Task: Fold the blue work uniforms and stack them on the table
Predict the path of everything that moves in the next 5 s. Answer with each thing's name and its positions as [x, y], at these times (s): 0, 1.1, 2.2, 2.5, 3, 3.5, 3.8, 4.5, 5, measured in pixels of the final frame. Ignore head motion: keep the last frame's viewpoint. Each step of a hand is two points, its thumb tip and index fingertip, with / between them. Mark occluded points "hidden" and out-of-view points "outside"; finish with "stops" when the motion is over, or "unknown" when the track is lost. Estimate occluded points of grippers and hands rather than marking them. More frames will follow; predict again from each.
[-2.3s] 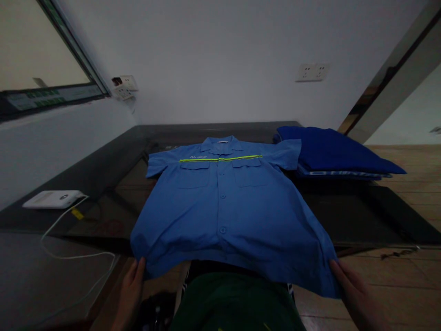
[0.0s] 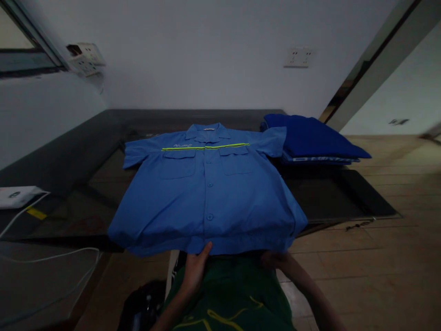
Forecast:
left hand: [209, 243]/[203, 234] [200, 251]/[204, 259] [204, 213]/[207, 214] [207, 180]/[205, 171] [211, 181]/[208, 169] [209, 180]/[208, 164] [205, 180]/[206, 162] [210, 183]/[208, 170] [202, 190]/[207, 181]
right hand: [264, 257]/[263, 258] [298, 231]/[290, 226] [298, 219]/[297, 227] [286, 198]/[286, 200] [278, 187]/[277, 183] [278, 187]/[276, 183] [282, 185]/[280, 183] [276, 173]/[275, 167] [281, 168]/[274, 164]

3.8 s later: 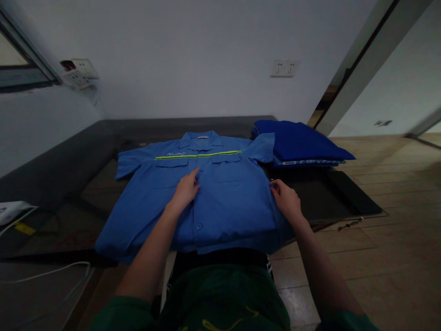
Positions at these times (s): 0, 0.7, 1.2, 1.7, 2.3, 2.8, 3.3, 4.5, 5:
light blue work shirt with yellow stripes: [200, 195] [200, 194] [199, 195] [201, 194] [200, 195] [200, 196] [201, 195] [204, 193] [212, 194]
left hand: [198, 186]/[199, 169] [202, 190]/[201, 177] [195, 197]/[199, 188] [206, 210]/[208, 200] [204, 210]/[206, 198] [205, 212]/[202, 197] [197, 211]/[202, 196] unknown
right hand: [273, 189]/[271, 186] [267, 176]/[266, 171] [271, 172]/[265, 168] [283, 238]/[285, 232] [300, 241]/[299, 236] [290, 217]/[291, 222] [302, 217]/[301, 221] [124, 164]/[124, 163] [169, 129]/[167, 129]

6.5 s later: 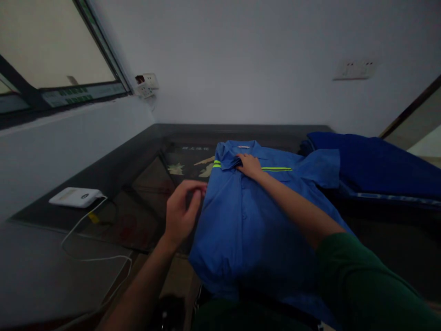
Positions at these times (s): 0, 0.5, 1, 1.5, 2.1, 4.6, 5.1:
light blue work shirt with yellow stripes: [256, 211] [252, 201] [254, 203] [253, 205] [254, 203] [252, 205] [250, 196]
left hand: [199, 192]/[207, 187] [220, 145]/[226, 146] [225, 147]/[225, 146] [235, 157]/[229, 150] [233, 152]/[225, 146] [207, 311]/[214, 302] [202, 291]/[208, 273]
right hand: [237, 167]/[237, 157] [240, 155]/[239, 157] [256, 161]/[258, 154] [250, 170]/[249, 157] [252, 183]/[247, 177] [221, 146]/[218, 144] [213, 149]/[214, 147]

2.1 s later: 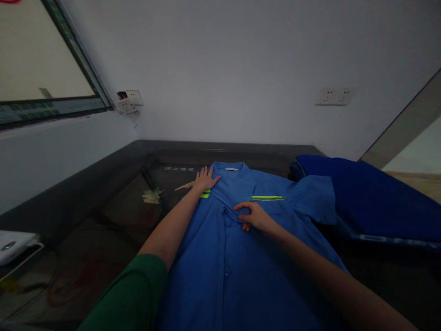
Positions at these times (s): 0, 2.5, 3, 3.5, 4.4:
light blue work shirt with yellow stripes: [243, 241] [239, 250] [236, 238] [237, 244] [244, 251]
left hand: [220, 176]/[211, 168] outside outside outside [210, 201]/[220, 195]
right hand: [239, 218]/[233, 209] [206, 169]/[204, 165] [197, 173]/[199, 170] [197, 178]/[200, 170] [223, 207]/[218, 201]

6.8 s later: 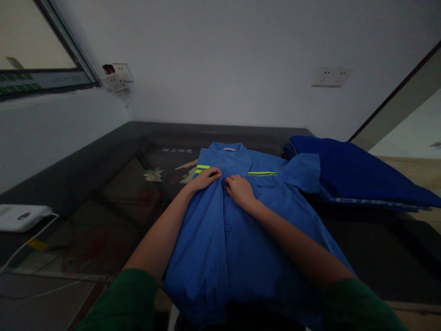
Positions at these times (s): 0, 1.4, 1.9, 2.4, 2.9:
left hand: [221, 175]/[221, 178] [223, 177]/[223, 178] [221, 178]/[222, 167] stops
right hand: [227, 187]/[225, 184] [225, 197]/[223, 186] [229, 195]/[220, 189] [228, 205]/[219, 198] [231, 204]/[220, 196]

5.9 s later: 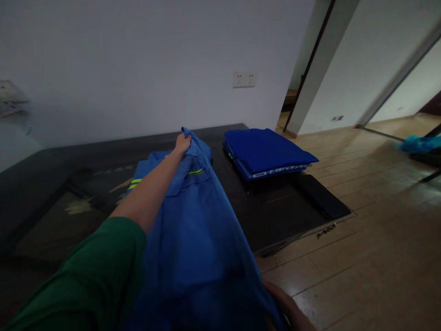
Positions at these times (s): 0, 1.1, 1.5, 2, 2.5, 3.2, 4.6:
light blue work shirt with yellow stripes: [186, 221] [159, 222] [154, 232] [153, 234] [151, 237] [160, 234] [172, 212]

